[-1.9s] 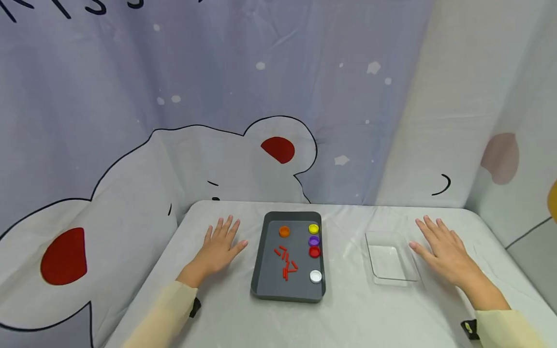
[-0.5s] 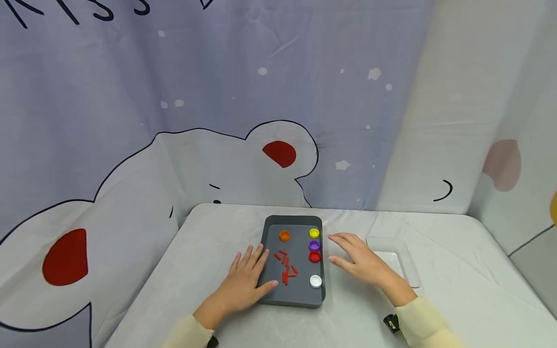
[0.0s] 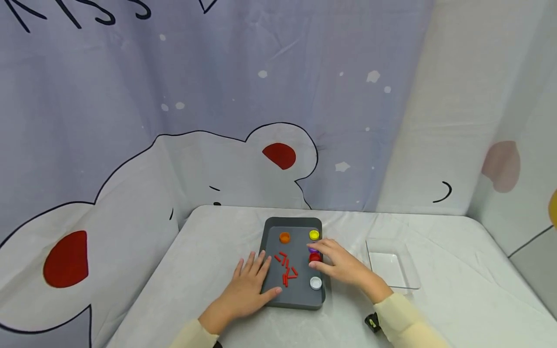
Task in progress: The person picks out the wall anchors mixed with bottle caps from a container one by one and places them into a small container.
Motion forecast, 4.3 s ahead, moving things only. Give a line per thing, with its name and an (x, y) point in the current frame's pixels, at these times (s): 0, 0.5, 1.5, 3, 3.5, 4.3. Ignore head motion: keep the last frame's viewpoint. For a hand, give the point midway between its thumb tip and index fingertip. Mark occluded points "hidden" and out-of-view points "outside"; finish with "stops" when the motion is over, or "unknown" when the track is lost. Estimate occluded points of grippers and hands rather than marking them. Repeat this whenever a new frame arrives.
red plastic wall anchor: (294, 271) (294, 271) (294, 271) (295, 271) (297, 265) (332, 246)
right hand: (305, 254) (296, 258) (291, 268) (292, 271) (296, 265) (328, 247)

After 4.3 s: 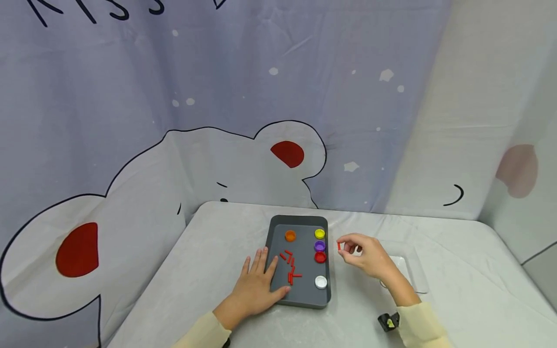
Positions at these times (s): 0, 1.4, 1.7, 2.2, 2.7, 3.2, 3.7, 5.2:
red plastic wall anchor: (339, 246) (387, 273) stops
right hand: (335, 247) (391, 246) (380, 244) (350, 240) (330, 238) (308, 241) (292, 245) (284, 251)

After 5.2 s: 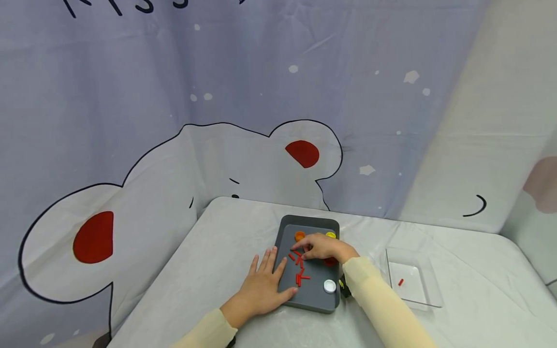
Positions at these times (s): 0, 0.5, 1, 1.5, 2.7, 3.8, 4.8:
red plastic wall anchor: (297, 253) (297, 253) (298, 251) (305, 244) (370, 251) (404, 262) (397, 295)
right hand: (294, 252) (294, 252) (296, 251) (302, 244) (366, 250) (399, 262) (383, 257)

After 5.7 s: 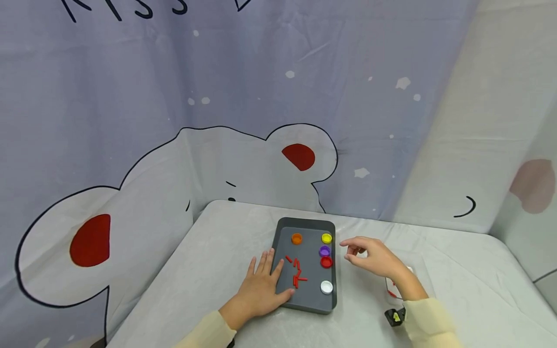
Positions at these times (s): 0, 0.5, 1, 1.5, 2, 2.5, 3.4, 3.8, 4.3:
red plastic wall anchor: (289, 259) (289, 259) (289, 259) (289, 259) (287, 259) (285, 257) (283, 257) (280, 260) (276, 264)
right hand: (339, 250) (318, 252) (294, 253) (286, 257) (284, 258) (284, 258) (280, 257) (284, 257) (290, 260)

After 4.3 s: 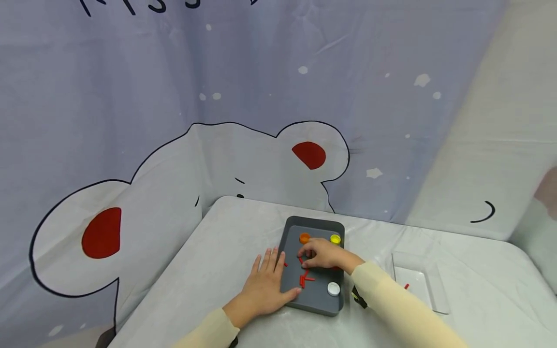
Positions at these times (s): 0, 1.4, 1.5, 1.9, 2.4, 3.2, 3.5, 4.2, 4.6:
red plastic wall anchor: (300, 260) (300, 260) (300, 260) (300, 260) (300, 260) (299, 261) (300, 262) (341, 249) (372, 251)
red plastic wall anchor: hidden hidden hidden (303, 264) (304, 264) (321, 275) stops
right hand: (298, 260) (297, 261) (296, 260) (298, 261) (301, 264) (297, 261) (297, 261) (336, 251) (368, 252)

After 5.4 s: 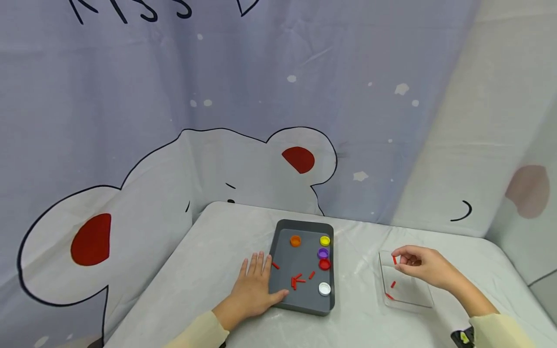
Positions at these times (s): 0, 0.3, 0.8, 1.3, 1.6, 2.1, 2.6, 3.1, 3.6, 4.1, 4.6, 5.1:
red plastic wall anchor: (395, 260) (399, 263) (404, 290) stops
right hand: (389, 261) (393, 263) (387, 261) (363, 257) (352, 257) (334, 258) (321, 263) (317, 268) (311, 273) stops

